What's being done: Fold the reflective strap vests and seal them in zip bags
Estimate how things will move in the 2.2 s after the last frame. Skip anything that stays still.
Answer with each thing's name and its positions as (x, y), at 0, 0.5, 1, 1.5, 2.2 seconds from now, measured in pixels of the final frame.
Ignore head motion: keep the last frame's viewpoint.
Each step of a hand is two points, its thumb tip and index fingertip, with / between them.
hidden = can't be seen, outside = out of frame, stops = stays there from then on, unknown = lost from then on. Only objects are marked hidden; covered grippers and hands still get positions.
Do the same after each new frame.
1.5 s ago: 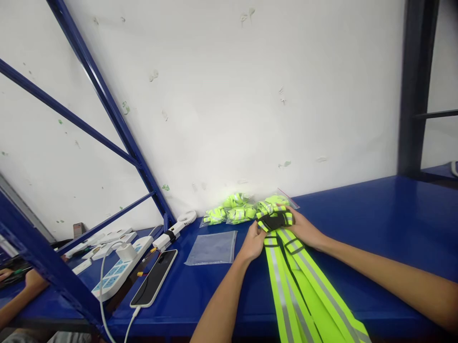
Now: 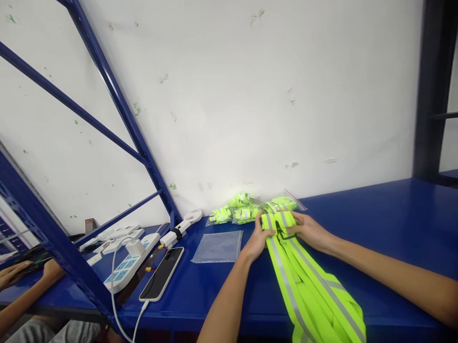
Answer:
neon yellow reflective strap vest: (304, 276) (307, 280) (301, 275) (283, 261) (278, 243)
left hand: (275, 233)/(266, 212) (280, 236)/(274, 220) (279, 229)/(265, 211) (275, 226)/(269, 215) (271, 228)/(270, 220)
right hand: (287, 231)/(277, 207) (289, 227)/(282, 225) (284, 229)/(278, 214) (293, 229)/(283, 222) (284, 223)/(276, 212)

